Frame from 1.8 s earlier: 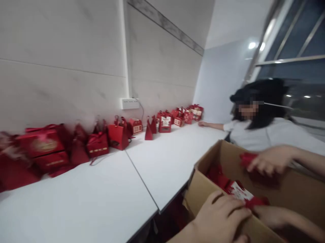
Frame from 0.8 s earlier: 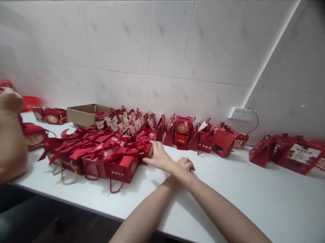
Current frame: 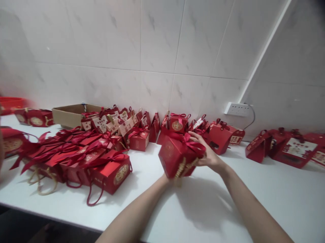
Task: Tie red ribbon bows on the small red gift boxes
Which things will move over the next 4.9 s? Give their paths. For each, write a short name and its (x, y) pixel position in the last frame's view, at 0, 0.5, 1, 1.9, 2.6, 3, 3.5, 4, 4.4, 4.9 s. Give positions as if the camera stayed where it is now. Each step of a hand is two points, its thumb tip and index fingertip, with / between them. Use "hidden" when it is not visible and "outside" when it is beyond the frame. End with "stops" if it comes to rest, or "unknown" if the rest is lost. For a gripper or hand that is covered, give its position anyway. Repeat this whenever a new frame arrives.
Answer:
red gift box with gold cord handles: (179, 155) (193, 167) (201, 191) (196, 182) (196, 180) (194, 172) (194, 171) (193, 169) (193, 161) (195, 161)
right hand: (191, 163)/(187, 132) (208, 153)/(202, 152) (206, 156)/(204, 167) (205, 160)/(209, 164) (208, 168)/(206, 163) (206, 164)/(206, 161) (208, 163)/(209, 159) (198, 182)/(200, 149) (193, 173)/(208, 150) (193, 174)/(213, 150)

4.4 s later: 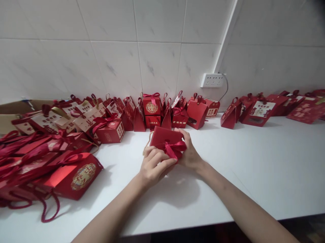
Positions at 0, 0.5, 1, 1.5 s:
left hand: (172, 161)/(176, 161) (172, 163)/(176, 161) (172, 162)/(175, 162) (161, 152)/(164, 152)

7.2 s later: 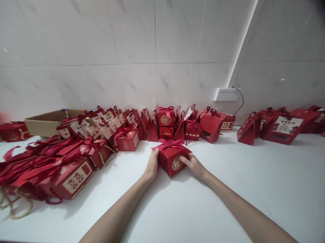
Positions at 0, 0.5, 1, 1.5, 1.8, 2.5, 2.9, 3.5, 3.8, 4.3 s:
red gift box with red cord handles: (173, 159) (178, 163) (178, 165) (178, 167) (178, 166) (180, 166) (181, 166) (180, 170) (177, 170) (177, 170)
left hand: (159, 147)/(164, 146) (166, 160)/(166, 148) (171, 164)/(168, 152) (163, 151)/(163, 154) (159, 147)/(159, 150) (171, 106)/(173, 108) (173, 108)/(174, 101) (176, 154)/(165, 156) (173, 159)/(168, 160) (169, 160)/(159, 165)
right hand: (178, 156)/(176, 149) (191, 153)/(187, 150) (191, 147)/(192, 156) (191, 148)/(193, 156) (194, 147)/(198, 155) (200, 102)/(194, 108) (203, 103)/(193, 104) (183, 157)/(198, 158) (186, 163)/(192, 167) (191, 161)/(192, 164)

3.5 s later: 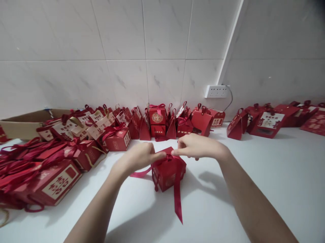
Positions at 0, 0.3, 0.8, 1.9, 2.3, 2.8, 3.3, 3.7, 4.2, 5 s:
left hand: (165, 153)/(154, 156) (163, 159)/(158, 160) (159, 160)/(148, 166) (154, 160)/(145, 164) (159, 161)/(151, 165) (153, 162)/(155, 163) (157, 155)/(161, 158) (166, 151)/(160, 157) stops
right hand: (172, 157)/(186, 156) (175, 161)/(182, 165) (180, 160)/(182, 162) (181, 158)/(183, 163) (168, 155)/(166, 159) (168, 156)/(165, 155) (168, 155)/(167, 151) (169, 154)/(166, 157) (169, 155)/(167, 160) (166, 158)/(166, 157)

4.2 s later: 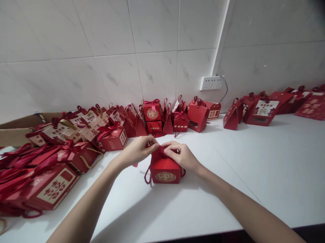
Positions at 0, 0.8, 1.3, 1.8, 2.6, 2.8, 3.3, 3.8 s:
left hand: (159, 144)/(157, 150) (159, 145)/(157, 151) (157, 151)/(156, 155) (164, 147)/(169, 150) (160, 153)/(159, 156) (163, 155)/(162, 157) (162, 150)/(165, 157) (161, 148)/(164, 157)

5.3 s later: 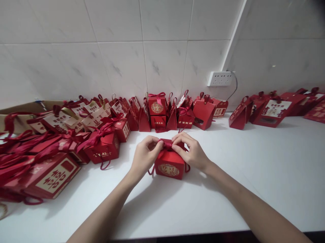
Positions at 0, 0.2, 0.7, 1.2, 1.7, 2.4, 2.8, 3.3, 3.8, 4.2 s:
red gift box with red cord handles: (170, 161) (170, 161) (170, 162) (170, 162) (169, 162) (170, 163) (175, 166) (177, 171) stops
left hand: (163, 141)/(163, 145) (162, 142)/(162, 145) (164, 143)/(163, 145) (165, 145)/(165, 147) (166, 144)/(163, 149) (164, 143)/(160, 150) (170, 148)/(163, 153) (175, 153)/(168, 145) (174, 154)/(170, 147) (172, 154)/(171, 155)
right hand: (174, 145)/(174, 148) (176, 144)/(176, 148) (175, 145)/(177, 149) (176, 146)/(177, 148) (171, 148)/(173, 150) (177, 159)/(177, 163) (178, 134)/(177, 145) (173, 152)/(168, 144) (172, 146)/(171, 147) (188, 145)/(204, 159)

